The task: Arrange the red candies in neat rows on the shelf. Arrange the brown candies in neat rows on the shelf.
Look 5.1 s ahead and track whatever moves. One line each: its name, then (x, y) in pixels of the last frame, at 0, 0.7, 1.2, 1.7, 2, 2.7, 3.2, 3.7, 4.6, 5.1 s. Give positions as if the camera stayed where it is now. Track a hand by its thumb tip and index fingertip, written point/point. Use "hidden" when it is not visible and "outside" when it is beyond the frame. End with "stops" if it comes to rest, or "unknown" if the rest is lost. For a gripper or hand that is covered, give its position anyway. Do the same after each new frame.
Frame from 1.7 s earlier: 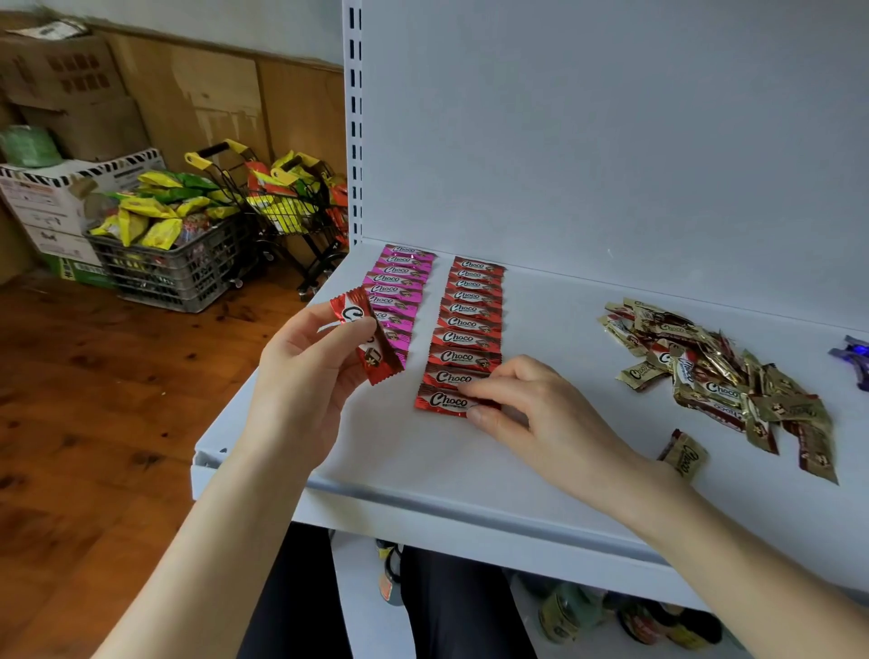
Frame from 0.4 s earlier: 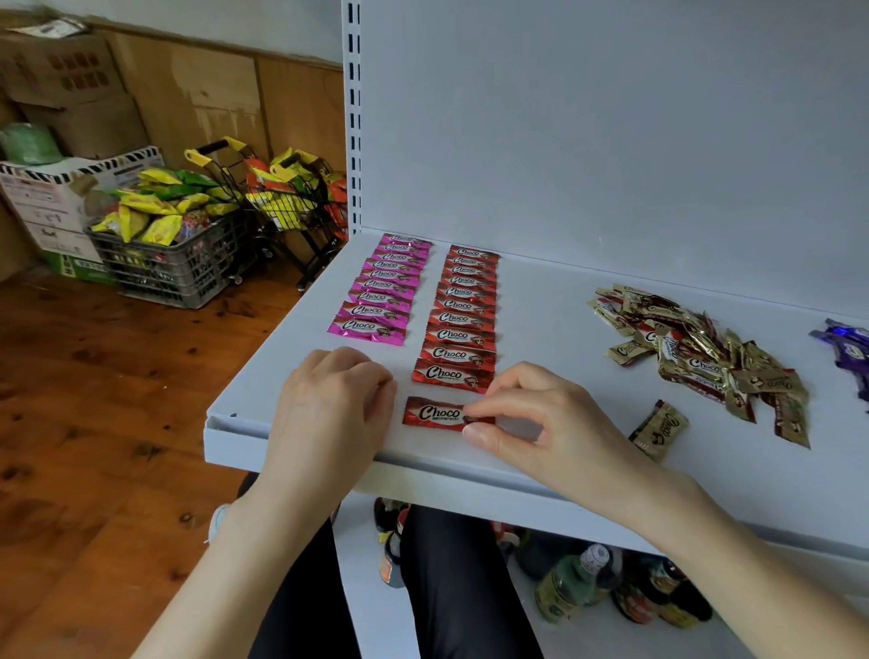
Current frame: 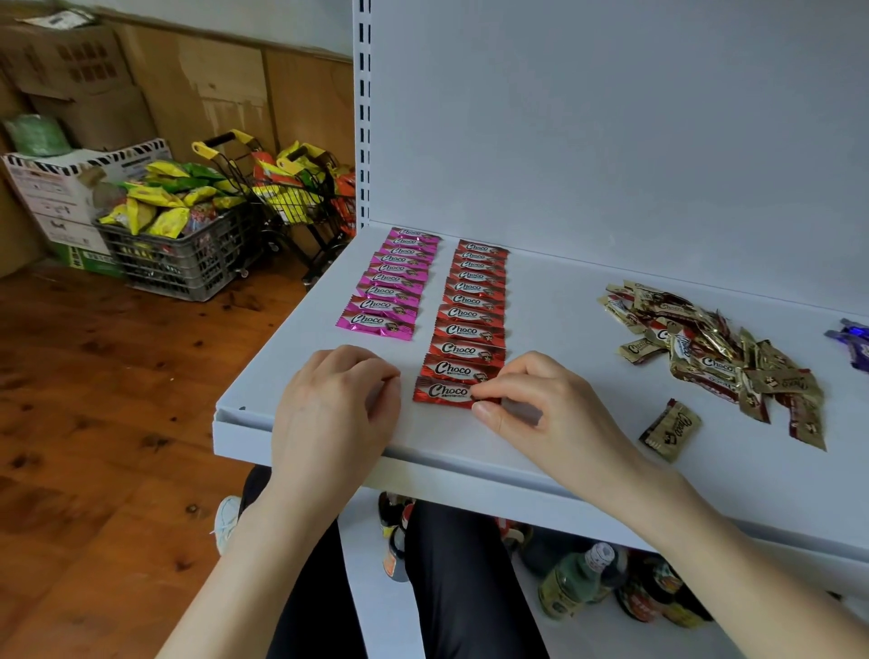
gold-brown Choco candy: (671, 429) (671, 429) (671, 429) (671, 429) (671, 429) (793, 429) (774, 418) (761, 431) hidden hidden
bunch of gold-brown candies: hidden hidden hidden hidden hidden hidden hidden (679, 314) (679, 320) (654, 325)
gold-brown Choco candy: hidden hidden hidden hidden hidden hidden hidden hidden (788, 327) (768, 265)
left hand: (390, 388)/(392, 383) (390, 380)/(389, 381) (393, 386)/(389, 382) (388, 378)/(383, 374) (489, 389)/(475, 389) (766, 441)/(692, 376) (768, 439)/(680, 364) (738, 328)/(637, 295) (715, 324)/(683, 329) (662, 312)/(662, 302)
right hand: (474, 403)/(462, 388) (475, 404)/(465, 386) (477, 406)/(472, 380) (592, 384)/(584, 381) (669, 410)/(658, 401) (800, 423)/(768, 403) (798, 419)/(759, 400) (807, 416)/(774, 403) (734, 304)/(720, 324) (711, 288)/(712, 256)

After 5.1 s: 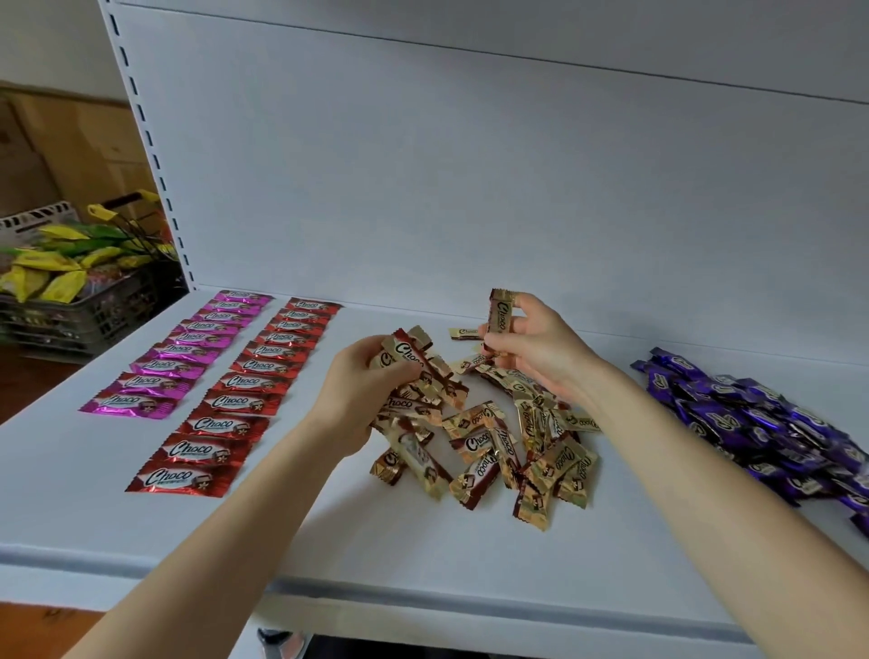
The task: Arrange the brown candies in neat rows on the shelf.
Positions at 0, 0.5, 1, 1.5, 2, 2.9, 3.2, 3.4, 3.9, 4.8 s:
bunch of gold-brown candies: (414, 380) (410, 369) (405, 380) (392, 377) (391, 378) (387, 377) (385, 377) (386, 376) (374, 357) (397, 383)
gold-brown Choco candy: (500, 317) (470, 285) (444, 280) (412, 315) (402, 317) (389, 312) stops
gold-brown Choco candy: hidden hidden hidden hidden hidden hidden hidden (369, 356) (379, 331) (396, 324)
left hand: (420, 367)/(420, 357) (409, 353)/(407, 346) (401, 372)/(399, 360) (395, 376)/(390, 365) (393, 373)/(390, 361) (392, 372)/(388, 360) (391, 371)/(387, 359) (389, 370)/(386, 360) (395, 337)/(387, 323) (412, 373)/(408, 353)
right hand: (483, 337)/(487, 305) (475, 295)/(467, 287) (447, 297)/(446, 271) (416, 322)/(412, 303) (419, 321)/(413, 325) (417, 320)/(395, 311) (415, 320)/(397, 310) (420, 314)/(405, 299) (403, 343)/(402, 327) (415, 318)/(415, 325)

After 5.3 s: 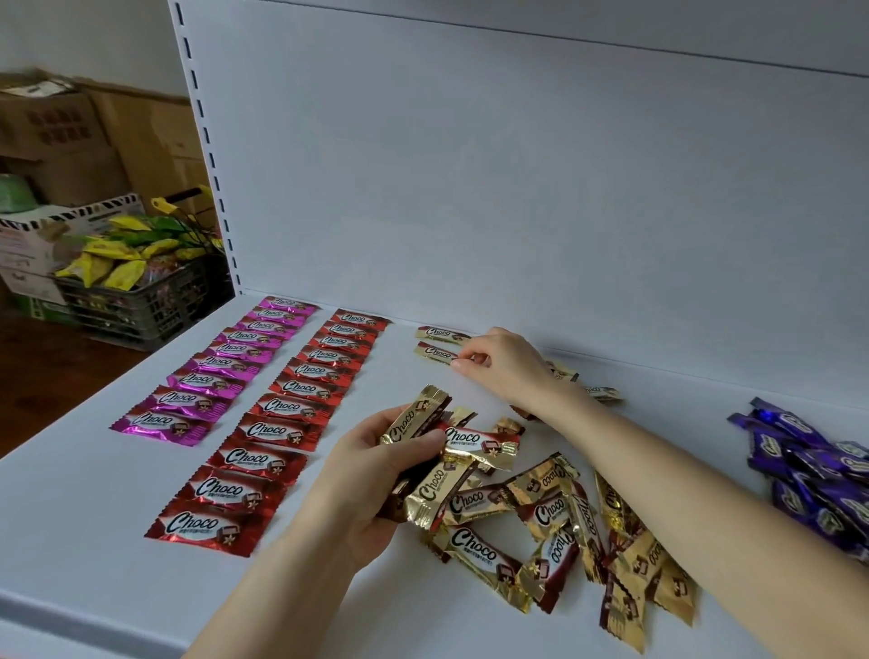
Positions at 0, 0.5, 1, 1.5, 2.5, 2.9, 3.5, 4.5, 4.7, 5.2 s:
bunch of gold-brown candies: (437, 459) (432, 459) (432, 457) (408, 436) (393, 433) (394, 435) (400, 437) (376, 455) (384, 461) (382, 465)
gold-brown Choco candy: (478, 443) (472, 439) (469, 436) (450, 414) (440, 366) (431, 360) (433, 358) (423, 364) stops
gold-brown Choco candy: (415, 417) (409, 413) (409, 411) (383, 398) (377, 402) (378, 401) (391, 404) (437, 344) (433, 363) (433, 380)
left hand: (452, 443)/(451, 416) (445, 438)/(443, 413) (443, 437)/(439, 412) (424, 413)/(415, 388) (414, 414)/(408, 397) (415, 415)/(408, 394) (393, 394)/(412, 400) (393, 407)/(399, 411) (394, 417)/(410, 416) (390, 426)/(406, 419)
right hand: (453, 357)/(455, 358) (454, 350)/(454, 358) (456, 346)/(451, 355) (454, 333)/(451, 356) (450, 370)/(450, 366) (448, 360)/(441, 360) (451, 359)/(444, 357) (452, 369)/(450, 342) (446, 379)/(442, 353) (444, 381)/(440, 379)

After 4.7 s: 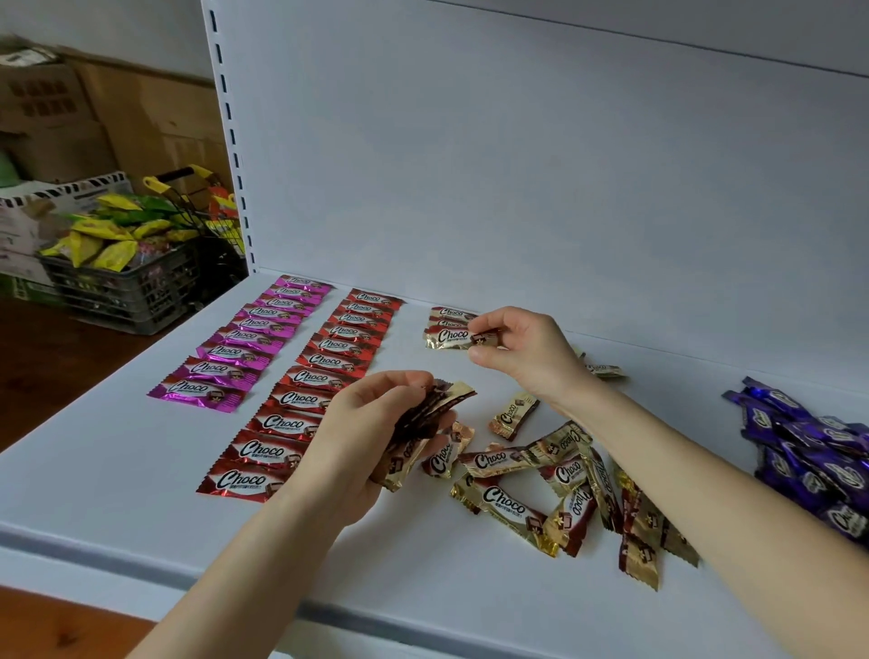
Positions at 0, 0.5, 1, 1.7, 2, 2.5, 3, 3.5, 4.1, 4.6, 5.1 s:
bunch of gold-brown candies: (418, 425) (416, 429) (416, 432) (416, 426) (421, 431) (417, 437) (428, 442) (424, 441) stops
gold-brown Choco candy: (456, 338) (451, 356) (445, 349) stops
gold-brown Choco candy: hidden hidden hidden (425, 386) (447, 372) (481, 373) (442, 386) (441, 369) stops
gold-brown Choco candy: hidden hidden hidden hidden hidden (446, 399) (463, 413) stops
left hand: (427, 385)/(442, 384) (422, 394)/(438, 388) (424, 393)/(439, 387) (434, 393)/(420, 362) (440, 394)/(444, 388) (430, 398)/(441, 403) (445, 408)/(452, 421) (444, 409)/(453, 418) (443, 415)/(453, 420) stops
right hand: (468, 354)/(466, 329) (462, 357)/(458, 356) (458, 348)/(454, 349) (463, 326)/(451, 329) (455, 360)/(461, 350) (467, 341)/(446, 329) (457, 372)/(443, 359) (449, 365)/(444, 359) (460, 366)/(448, 359) (459, 363)/(456, 370) (459, 361)/(454, 370)

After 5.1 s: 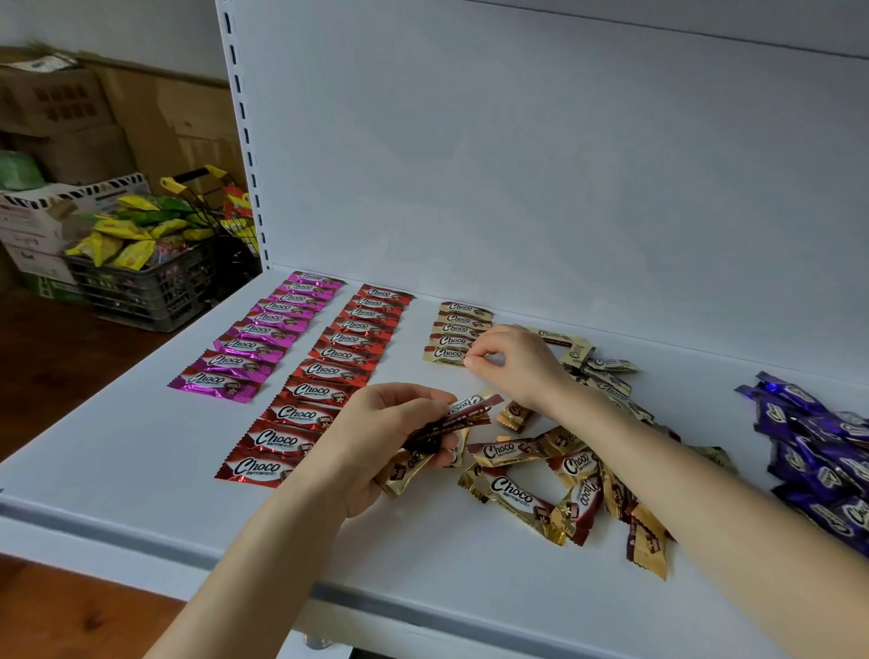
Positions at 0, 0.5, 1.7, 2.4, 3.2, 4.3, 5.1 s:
bunch of gold-brown candies: (429, 435) (429, 436) (427, 434) (426, 431) (401, 456) (393, 469) (392, 470)
gold-brown Choco candy: (468, 405) (467, 405) (465, 402) (463, 395) (481, 354) (445, 380) (441, 370)
left hand: (449, 407)/(463, 413) (449, 404)/(461, 409) (447, 408)/(460, 407) (445, 409)/(458, 401) (419, 416)/(429, 401) (415, 433)/(414, 415) (415, 429)/(412, 412)
right hand: (468, 355)/(464, 363) (497, 345)/(484, 344) (474, 358)/(473, 335) (486, 346)/(482, 343) (496, 350)/(484, 319) (467, 379)/(450, 373) (464, 372)/(449, 364)

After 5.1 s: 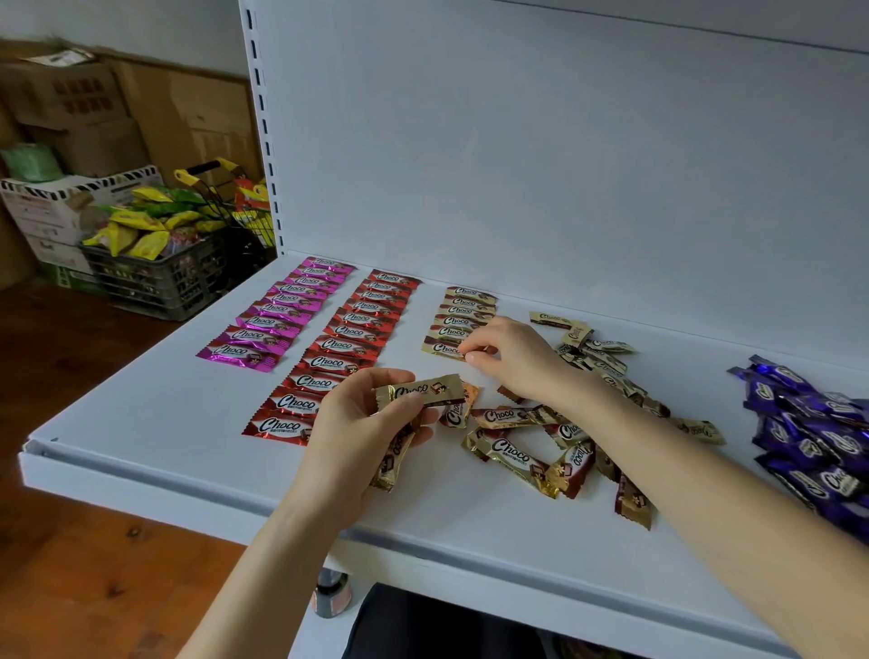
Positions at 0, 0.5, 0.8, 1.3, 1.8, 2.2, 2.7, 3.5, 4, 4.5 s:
bunch of gold-brown candies: (402, 429) (400, 425) (403, 432) (424, 443) (443, 449) (403, 453) (396, 453) (397, 455) (398, 448) (393, 470)
gold-brown Choco candy: (459, 406) (458, 412) (516, 441) (542, 455) (522, 409) (447, 374) (443, 368) (446, 369) (449, 376) (449, 376)
gold-brown Choco candy: (421, 391) (418, 388) (427, 390) (447, 405) (471, 411) (425, 417) (420, 416) (422, 410) (425, 400) (449, 393)
left hand: (422, 393)/(420, 379) (409, 386)/(416, 376) (419, 390)/(419, 379) (437, 401)/(445, 387) (483, 393)/(492, 399) (424, 408)/(418, 393) (420, 407)/(414, 399) (412, 409)/(415, 399) (414, 399)/(415, 390) (418, 369)/(442, 389)
right hand: (468, 348)/(454, 341) (462, 384)/(452, 375) (517, 427)/(515, 420) (530, 441)/(522, 429) (527, 391)/(518, 382) (463, 364)/(467, 358) (459, 366)/(458, 365) (467, 363)/(460, 355) (479, 346)/(464, 343) (473, 388)/(468, 377)

